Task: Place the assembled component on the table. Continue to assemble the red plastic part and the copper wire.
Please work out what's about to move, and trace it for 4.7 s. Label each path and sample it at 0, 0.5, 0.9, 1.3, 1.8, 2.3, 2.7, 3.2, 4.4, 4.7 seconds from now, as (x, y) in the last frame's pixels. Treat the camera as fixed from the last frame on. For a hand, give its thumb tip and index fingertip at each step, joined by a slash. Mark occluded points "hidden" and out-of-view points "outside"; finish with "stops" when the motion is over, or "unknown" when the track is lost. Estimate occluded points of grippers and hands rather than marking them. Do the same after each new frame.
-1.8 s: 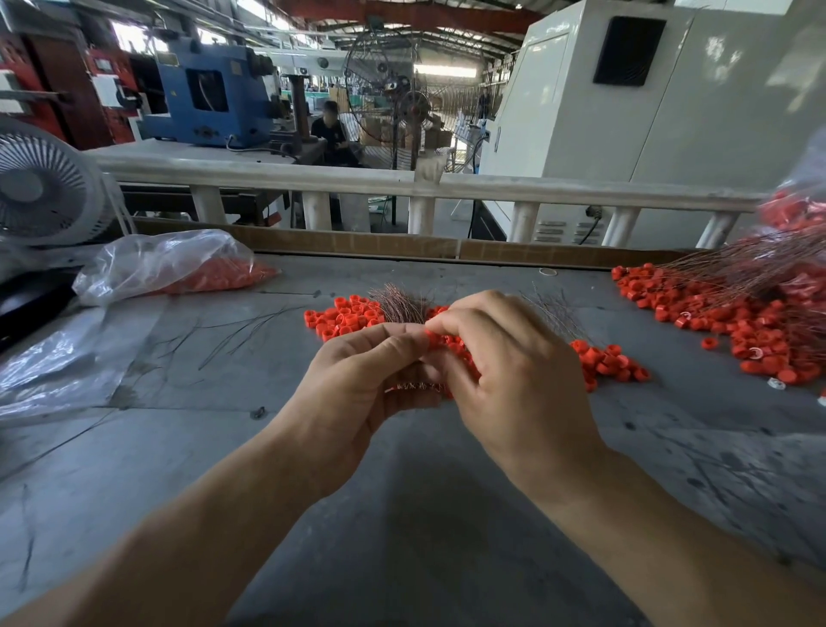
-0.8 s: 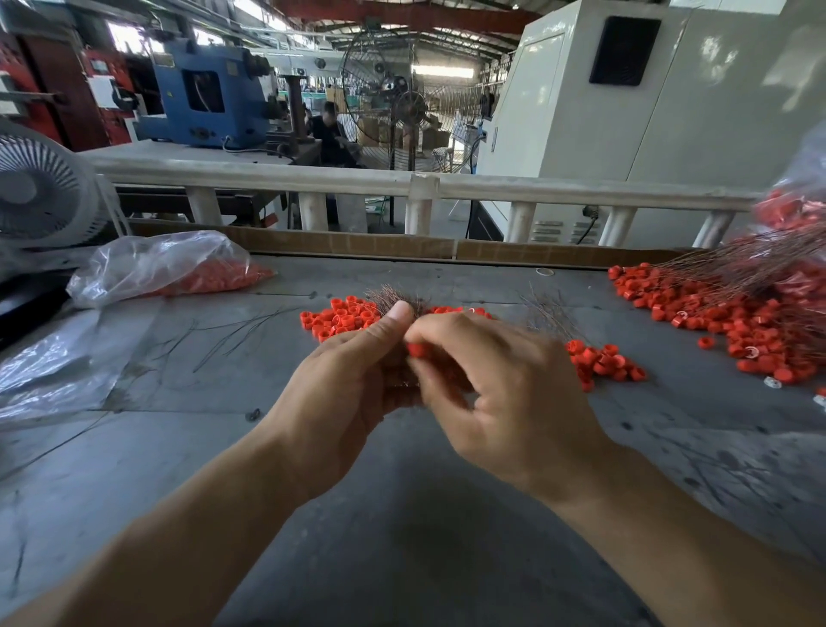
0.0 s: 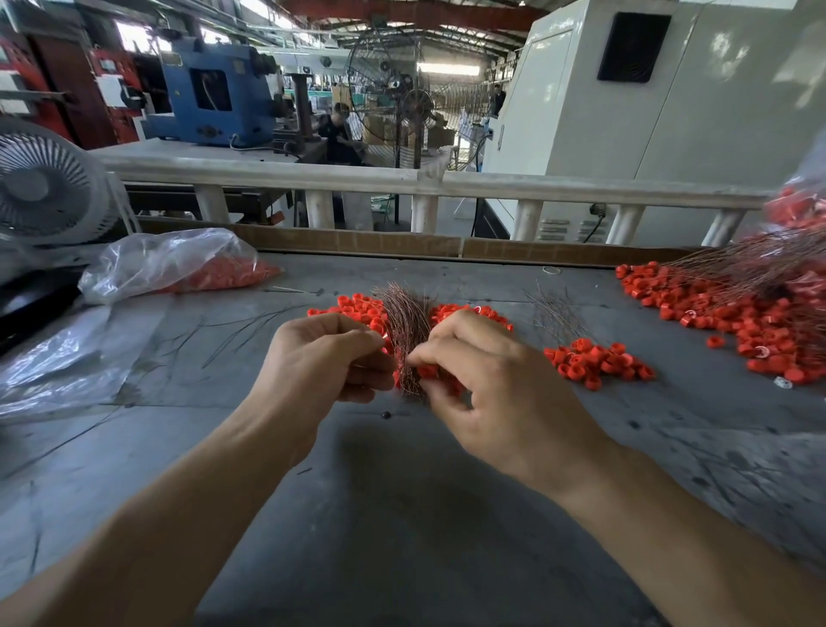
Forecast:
thin copper wire: hidden hidden hidden hidden hidden hidden (490, 311) (514, 374) (493, 420) (491, 416)
left hand: (376, 338)/(381, 346) (363, 321)/(377, 336) (372, 341)/(382, 348) (385, 359)/(386, 359) (394, 362)/(391, 364) (428, 353)/(425, 355) (357, 315)/(359, 326) (344, 354)/(344, 352) (355, 340)/(353, 329) (355, 336)/(351, 333)
right hand: (431, 379)/(415, 362) (444, 358)/(440, 341) (584, 325)/(586, 326) (566, 326)/(570, 320) (457, 362)/(457, 363) (432, 365)/(418, 340) (500, 291)/(492, 292) (498, 327)/(480, 314) (460, 348)/(446, 350) (458, 349)/(445, 349)

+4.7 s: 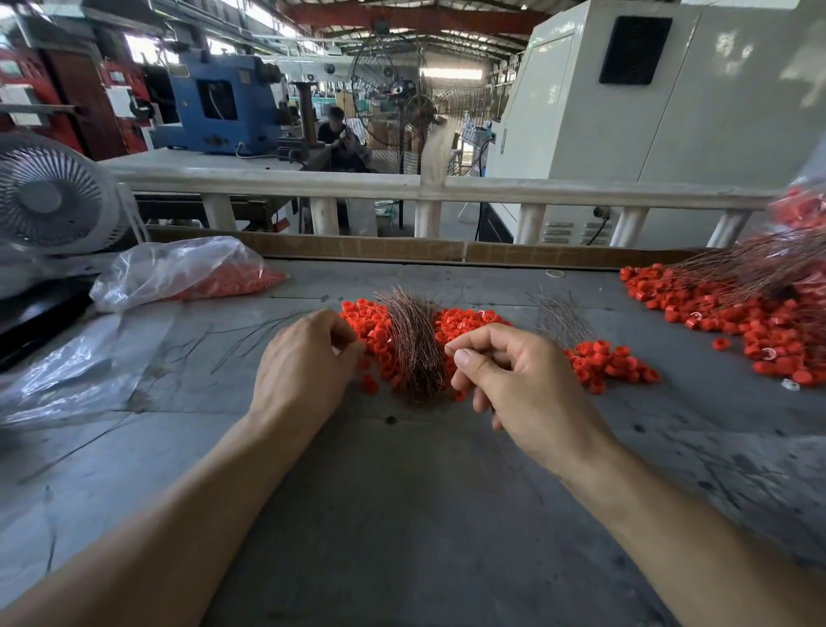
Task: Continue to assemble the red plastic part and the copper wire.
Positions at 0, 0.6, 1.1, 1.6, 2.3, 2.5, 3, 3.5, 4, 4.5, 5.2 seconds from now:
red plastic cap: hidden (416, 327) (430, 339) (439, 342) (437, 340) (439, 339) (435, 330) (421, 327) (425, 332) (429, 341) (437, 347)
thin copper wire: (494, 420) (443, 334) (443, 341) hidden hidden hidden hidden hidden hidden hidden hidden
left hand: (360, 341)/(356, 338) (407, 346)/(415, 315) (427, 354)/(426, 328) (426, 340)/(438, 328) (421, 346)/(440, 323) (424, 349)/(439, 323) (425, 340)/(443, 321) (415, 334)/(426, 323) (417, 339)/(428, 329) (423, 349)/(432, 336) (435, 357)/(444, 345)
right hand: (461, 353)/(448, 353) (455, 339)/(447, 338) (448, 348)/(440, 350) (451, 347)/(446, 352) (451, 343)/(446, 347) (451, 341)/(446, 346) (462, 335)/(446, 346) (485, 332)/(473, 332) (479, 381)/(490, 377) (476, 339)/(470, 340) (446, 346)/(445, 347)

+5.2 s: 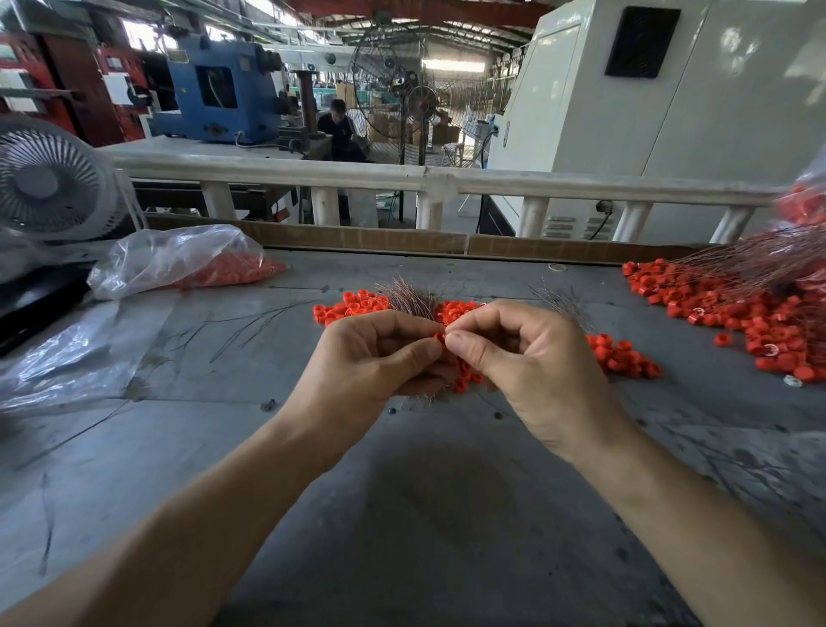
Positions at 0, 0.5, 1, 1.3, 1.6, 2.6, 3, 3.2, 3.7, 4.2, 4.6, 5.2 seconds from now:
red plastic cap: (440, 339) (439, 334) (437, 329) (441, 336) (448, 338) (558, 329) hidden hidden hidden hidden hidden hidden
left hand: (438, 349)/(447, 336) (433, 345)/(443, 335) (431, 341)/(440, 334) (432, 346)/(444, 343) (431, 341)/(452, 352) (375, 333)/(393, 330) (374, 349)/(378, 352) (409, 358)/(390, 370) (412, 391)/(395, 376) (438, 364)/(440, 360) (421, 318)/(418, 318) (425, 331)/(424, 336)
right hand: (450, 338)/(449, 339) (450, 341)/(447, 337) (449, 341)/(443, 327) (446, 341)/(447, 335) (453, 333)/(464, 343) (557, 330)/(558, 325) (551, 337)/(561, 325) (487, 348)/(494, 349) (460, 359)/(465, 362) (458, 358)/(449, 341) (453, 325)/(445, 333) (451, 331)/(452, 350)

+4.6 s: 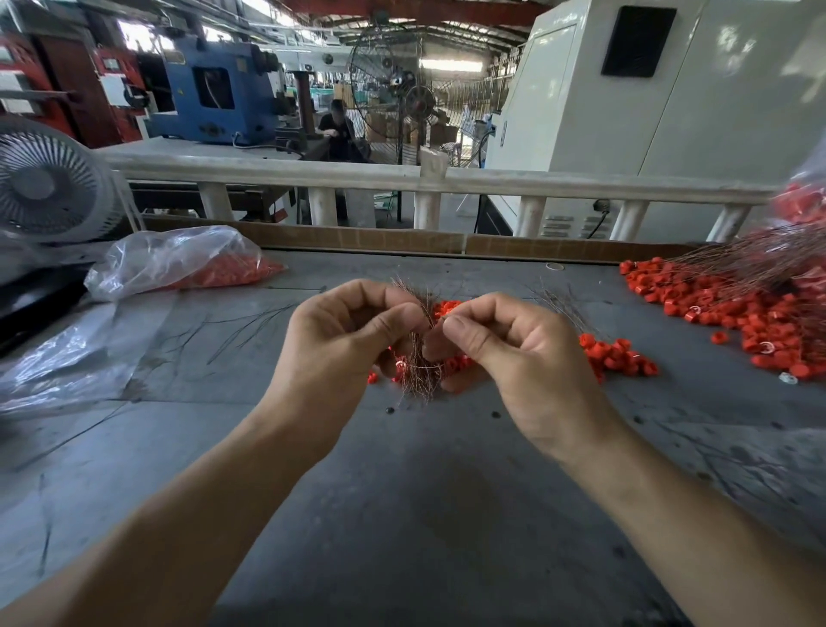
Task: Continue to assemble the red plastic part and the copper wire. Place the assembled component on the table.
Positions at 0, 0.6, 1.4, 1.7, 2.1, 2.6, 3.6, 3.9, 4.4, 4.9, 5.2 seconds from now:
red plastic cap: hidden hidden hidden hidden (412, 339) (433, 331) (435, 325) (432, 326) (421, 316) (428, 321) (432, 325)
thin copper wire: (432, 326) (436, 328) (463, 341) (458, 336) (451, 335) (446, 331) (453, 335) hidden hidden hidden hidden
left hand: (418, 317)/(414, 317) (422, 330)/(422, 335) (405, 385)/(393, 375) (404, 369)/(394, 356) (419, 358)/(412, 336) (426, 349)/(434, 324) (422, 337)/(441, 314) (422, 335)/(439, 319) (409, 324)/(420, 313) (419, 328)/(427, 317) (422, 331)/(431, 321)
right hand: (450, 324)/(442, 332) (448, 331)/(449, 349) (462, 342)/(464, 359) (461, 338)/(460, 355) (457, 340)/(454, 352) (450, 337)/(449, 349) (469, 337)/(445, 341) (454, 353)/(435, 342) (501, 351)/(502, 357) (471, 371)/(482, 377) (468, 341)/(477, 336)

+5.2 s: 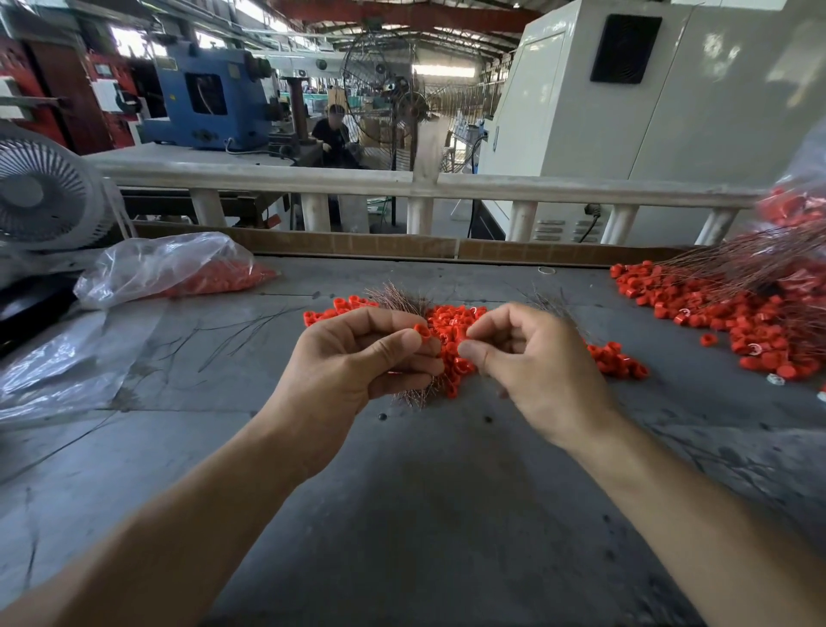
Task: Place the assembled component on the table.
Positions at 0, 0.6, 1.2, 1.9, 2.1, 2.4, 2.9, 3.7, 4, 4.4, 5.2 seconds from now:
red plastic cap: (422, 331) (432, 345) (429, 337) (436, 339) (443, 341) (438, 344) (436, 341) (478, 332) (563, 339) hidden hidden
left hand: (413, 337)/(421, 327) (425, 358)/(429, 341) (421, 345)/(429, 335) (419, 336)/(439, 343) (423, 342)/(444, 349) (423, 348)/(437, 351) (413, 335)/(428, 342) (379, 323)/(389, 331) (368, 341)/(380, 341) (370, 355)/(376, 353) (419, 357)/(425, 348)
right hand: (459, 347)/(469, 341) (434, 357)/(435, 343) (437, 352)/(434, 341) (435, 340)/(440, 338) (447, 337)/(452, 345) (434, 343)/(435, 343) (432, 348)/(431, 333) (469, 343)/(476, 329) (548, 345)/(555, 334) (549, 340)/(562, 334) (445, 366)/(447, 363)

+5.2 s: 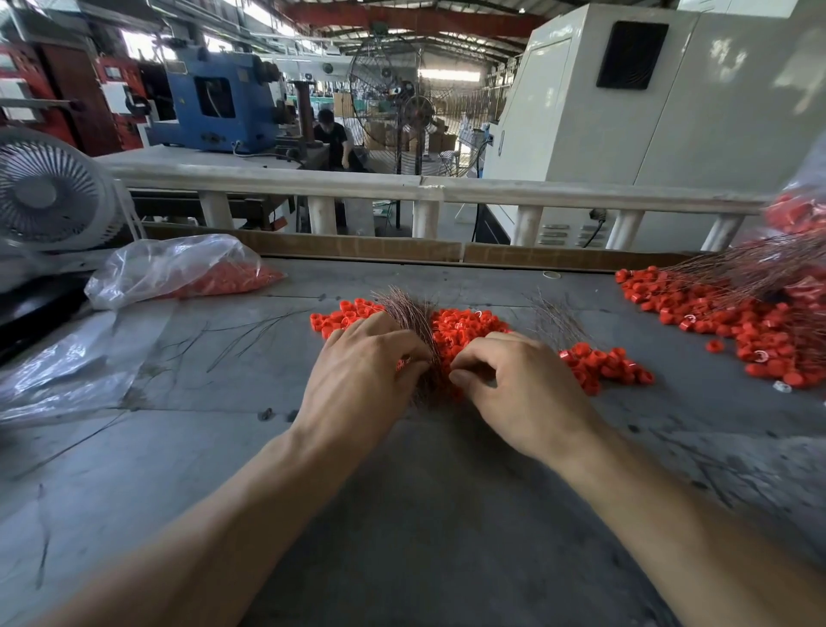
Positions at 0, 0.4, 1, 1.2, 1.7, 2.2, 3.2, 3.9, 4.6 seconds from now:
thin copper wire: hidden hidden hidden (435, 336) (515, 298) (491, 326) (491, 374) (514, 433) (504, 451)
left hand: (426, 360)/(432, 351) (422, 342)/(409, 334) (409, 328)/(401, 345) (431, 332)/(426, 343) (328, 350)/(343, 312) (351, 352)/(370, 332) (422, 367)/(432, 344) (350, 356)/(348, 358) (361, 360)/(355, 362)
right hand: (452, 369)/(453, 367) (451, 368)/(451, 369) (447, 360)/(442, 341) (432, 353)/(427, 339) (537, 283)/(531, 282) (507, 297)/(499, 299) (509, 284)/(507, 295) (478, 347)/(476, 367) (462, 359)/(461, 375)

